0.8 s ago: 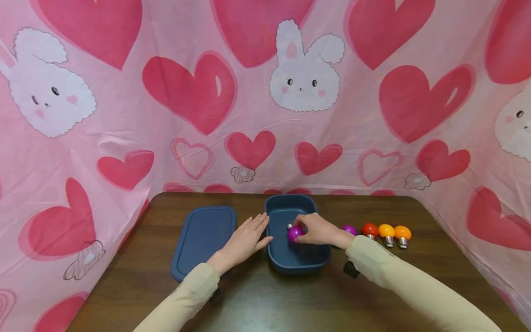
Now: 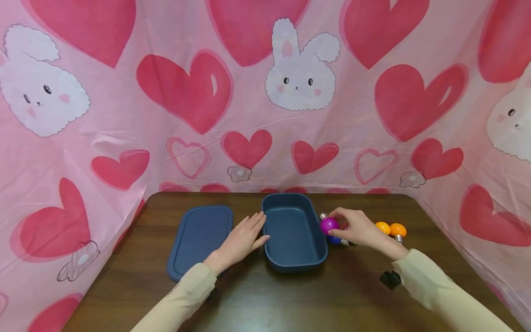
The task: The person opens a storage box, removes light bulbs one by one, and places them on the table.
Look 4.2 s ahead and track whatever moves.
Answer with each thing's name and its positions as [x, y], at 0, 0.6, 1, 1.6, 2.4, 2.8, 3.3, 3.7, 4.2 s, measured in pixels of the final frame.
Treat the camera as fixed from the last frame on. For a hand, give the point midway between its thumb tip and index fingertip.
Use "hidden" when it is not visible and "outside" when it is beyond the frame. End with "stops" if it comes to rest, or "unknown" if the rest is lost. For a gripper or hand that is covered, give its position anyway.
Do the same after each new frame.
purple light bulb: [329, 225] [356, 236] [365, 245] [369, 255] [369, 254] [370, 254] [369, 254] [367, 255] [362, 254]
right hand: [330, 228] [358, 240] [368, 248] [372, 258] [371, 258] [372, 258] stops

